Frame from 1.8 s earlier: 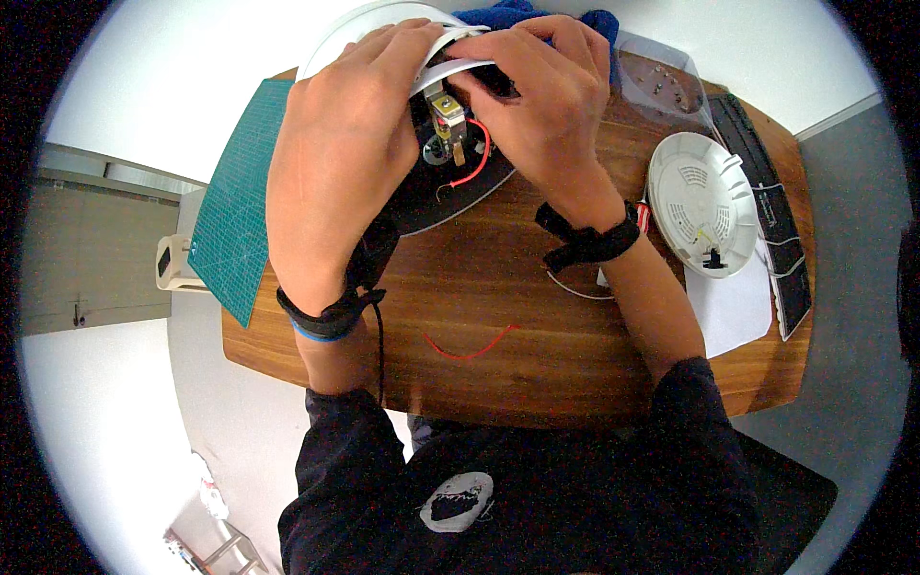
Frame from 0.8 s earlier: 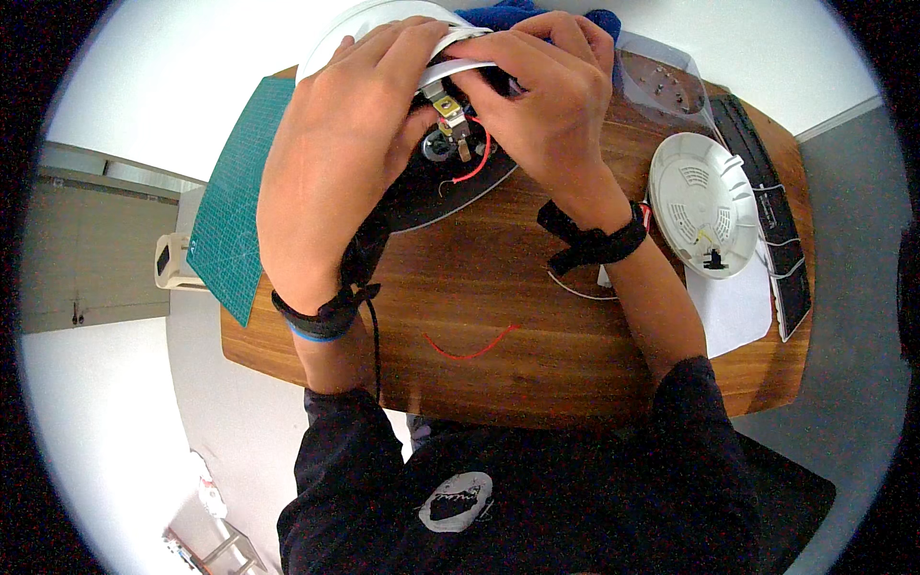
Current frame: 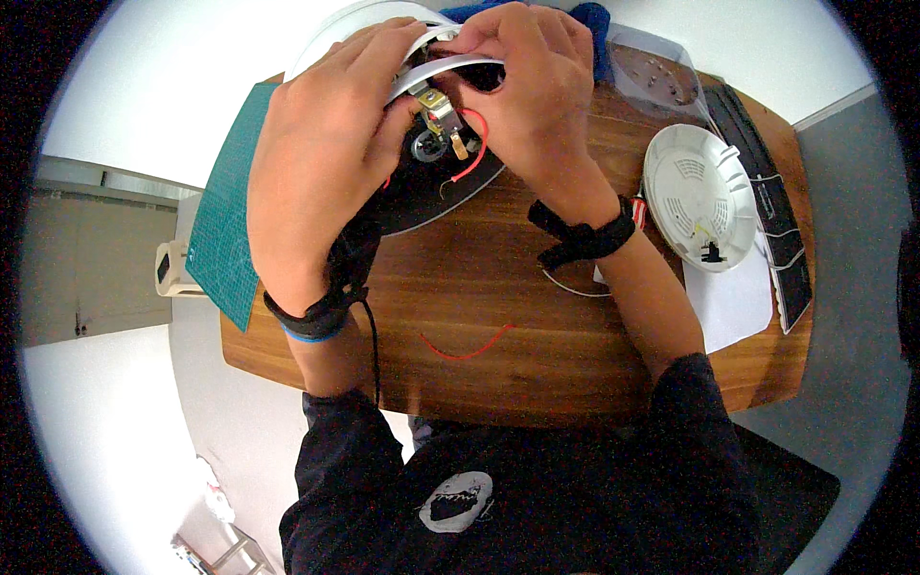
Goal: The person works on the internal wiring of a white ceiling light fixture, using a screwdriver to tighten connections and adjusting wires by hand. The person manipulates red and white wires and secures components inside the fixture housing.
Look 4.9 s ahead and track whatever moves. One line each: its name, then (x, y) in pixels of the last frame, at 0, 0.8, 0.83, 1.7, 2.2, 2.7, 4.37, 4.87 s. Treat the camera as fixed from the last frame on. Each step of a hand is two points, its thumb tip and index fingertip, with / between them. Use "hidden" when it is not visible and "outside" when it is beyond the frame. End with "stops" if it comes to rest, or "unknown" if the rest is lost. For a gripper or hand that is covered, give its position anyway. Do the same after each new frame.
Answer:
left hand: (404, 95)/(441, 16) (395, 97)/(431, 19) (396, 97)/(432, 19) (400, 95)/(433, 19) (398, 94)/(428, 18) (401, 94)/(433, 17) (399, 96)/(418, 32) (370, 86)/(388, 18)
right hand: (445, 64)/(470, 33) (449, 64)/(462, 28) (450, 63)/(464, 28) (447, 62)/(465, 28) (444, 59)/(460, 27) (442, 62)/(464, 31) (443, 67)/(470, 41) (462, 56)/(481, 11)

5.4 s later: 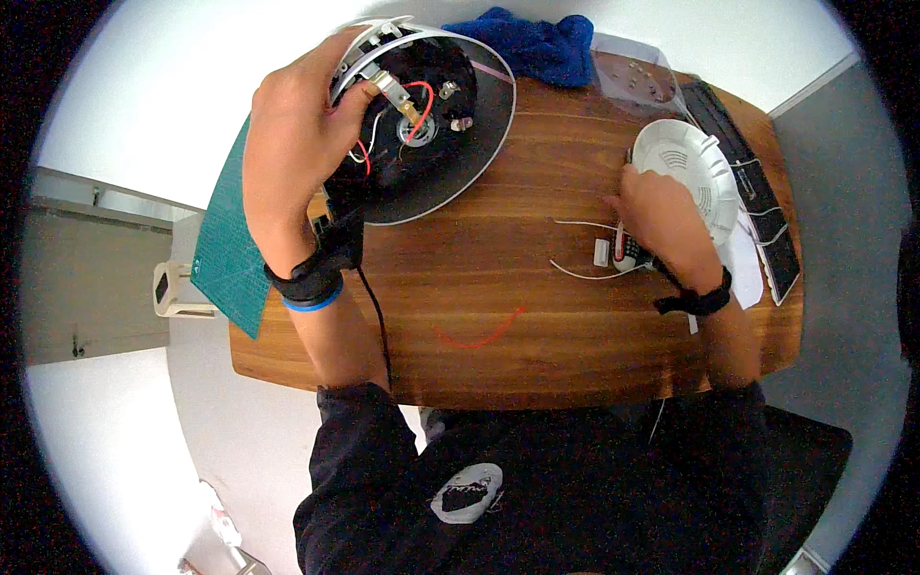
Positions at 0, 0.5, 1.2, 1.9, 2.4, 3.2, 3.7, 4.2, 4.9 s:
white round appliance housing: (411, 121) (398, 120) (394, 117) (377, 113) (370, 106) stops
red and white striped screwdriver: (621, 223) (586, 158) (492, 91) (416, 49) (408, 41) (399, 46) stops
left hand: (358, 86)/(370, 26) (339, 82)/(346, 33) (342, 78)/(334, 36) (329, 75)/(316, 41) (315, 75)/(300, 49) stops
right hand: (623, 195)/(631, 187) (595, 171)/(591, 144) (509, 110)/(493, 72) (433, 71)/(436, 48) (427, 68)/(429, 41) (415, 77)/(415, 46) (414, 78)/(414, 47) (414, 77)/(425, 47) (407, 81)/(426, 50)

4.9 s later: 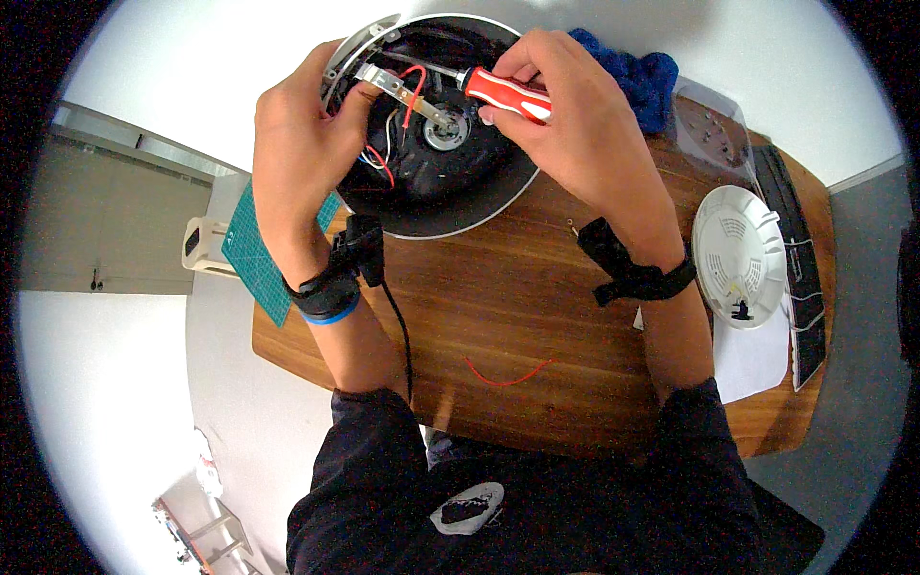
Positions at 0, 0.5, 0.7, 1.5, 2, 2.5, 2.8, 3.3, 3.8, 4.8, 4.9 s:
white round appliance housing: (433, 124) (430, 124) (432, 125) (429, 123) (433, 122) (426, 120) (424, 120) (420, 118) stops
red and white striped screwdriver: (486, 86) (480, 90) (484, 87) (482, 82) (485, 87) (472, 87) (470, 77) (466, 74) (466, 75) (455, 85) (454, 82)
left hand: (375, 78)/(360, 47) (373, 80)/(359, 47) (373, 82)/(361, 49) (370, 82)/(358, 49) (376, 77)/(362, 44) (366, 78)/(352, 49) (367, 78)/(352, 49) (361, 80)/(346, 53) (359, 77)/(345, 51) (351, 80)/(340, 47) (350, 79)/(337, 48)
right hand: (484, 105)/(510, 74) (484, 109)/(499, 81) (487, 110)/(503, 80) (486, 97)/(498, 70) (486, 109)/(499, 72) (480, 111)/(488, 77) (489, 89)/(501, 70) (482, 93)/(499, 67) (484, 99)/(500, 68) (465, 109)/(481, 79) (476, 100)/(493, 66)

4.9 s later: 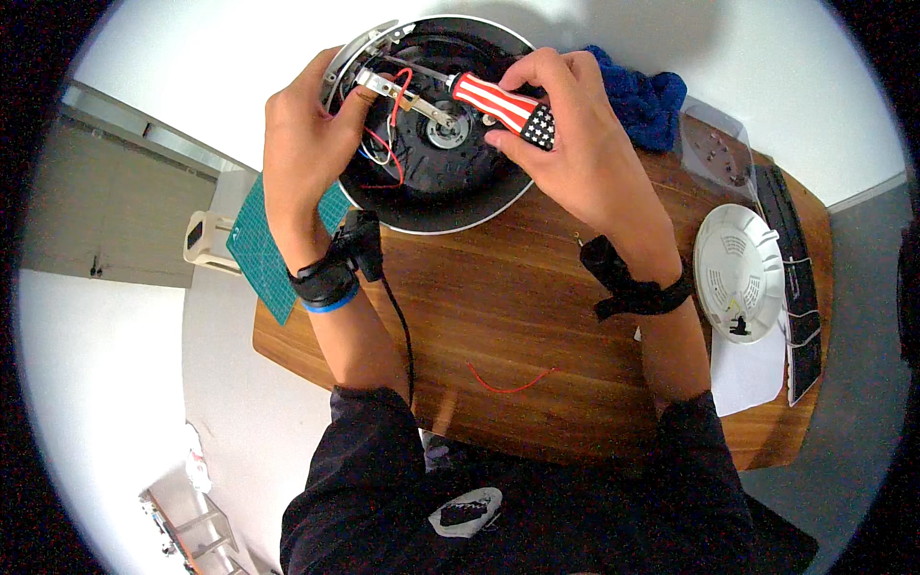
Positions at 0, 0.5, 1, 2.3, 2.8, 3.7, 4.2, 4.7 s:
white round appliance housing: (433, 124) (432, 124) (432, 125) (433, 121) (431, 118) (451, 121) (447, 124) (464, 134)
red and white striped screwdriver: (477, 93) (474, 93) (467, 94) (483, 72) (457, 92) (484, 76) (606, 77) (566, 262)
left hand: (372, 82)/(361, 50) (375, 82)/(361, 50) (368, 83)/(356, 53) (373, 82)/(356, 54) (367, 82)/(352, 56) (393, 79)/(380, 45) (393, 87)/(383, 40) (417, 89)/(430, 35)
right hand: (497, 112)/(516, 80) (493, 112)/(511, 96) (487, 122)/(503, 100) (523, 103)/(547, 58) (488, 126)/(519, 106) (511, 123)/(538, 71) (652, 116)/(662, 72) (610, 266)/(596, 231)

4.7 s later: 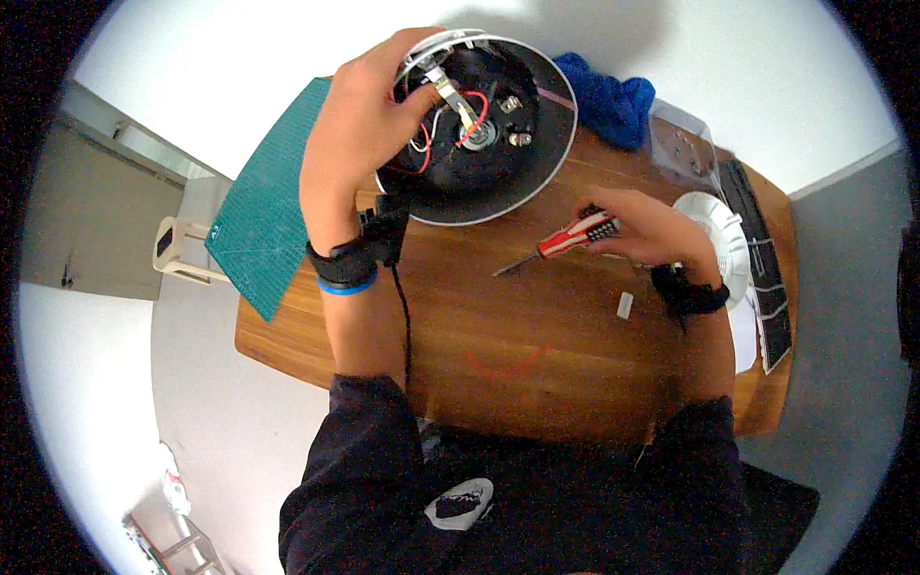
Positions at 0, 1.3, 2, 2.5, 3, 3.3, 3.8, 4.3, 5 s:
white round appliance housing: (469, 126) (527, 154) (515, 132) (486, 119) (492, 122) (494, 124) (490, 124) stops
loose red wire: (507, 374) (579, 298) (596, 313) stops
left hand: (426, 84)/(444, 35) (511, 137)/(571, 103) (513, 137)/(558, 86) (506, 122)/(507, 70) (492, 108)/(530, 78) (478, 112)/(520, 85) (474, 156)/(472, 70) (476, 148)/(494, 78) (490, 158)/(515, 78)
right hand: (593, 249)/(580, 218) (592, 302)/(580, 289) (512, 190)/(556, 114) (533, 115)/(539, 93) (548, 111)/(553, 87) (546, 113)/(547, 92) (545, 125)/(544, 100) (545, 129)/(544, 102) (542, 134)/(544, 104)

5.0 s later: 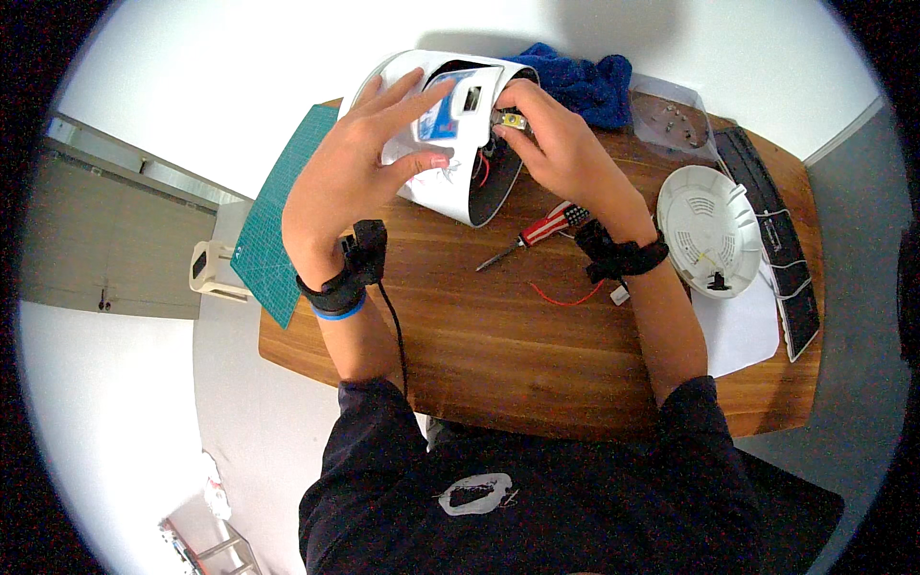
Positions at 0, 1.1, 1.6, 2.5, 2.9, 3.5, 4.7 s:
left hand: (446, 162)/(456, 83) (429, 138)/(465, 98) (434, 143)/(467, 104) (445, 152)/(462, 97) (437, 140)/(463, 84) (448, 134)/(464, 95) (458, 135)/(464, 88)
right hand: (502, 130)/(498, 101) (510, 123)/(497, 96) (495, 158)/(498, 117) (490, 157)/(491, 123) (640, 214)/(639, 196) (661, 134)/(649, 111) (660, 122)/(662, 115)

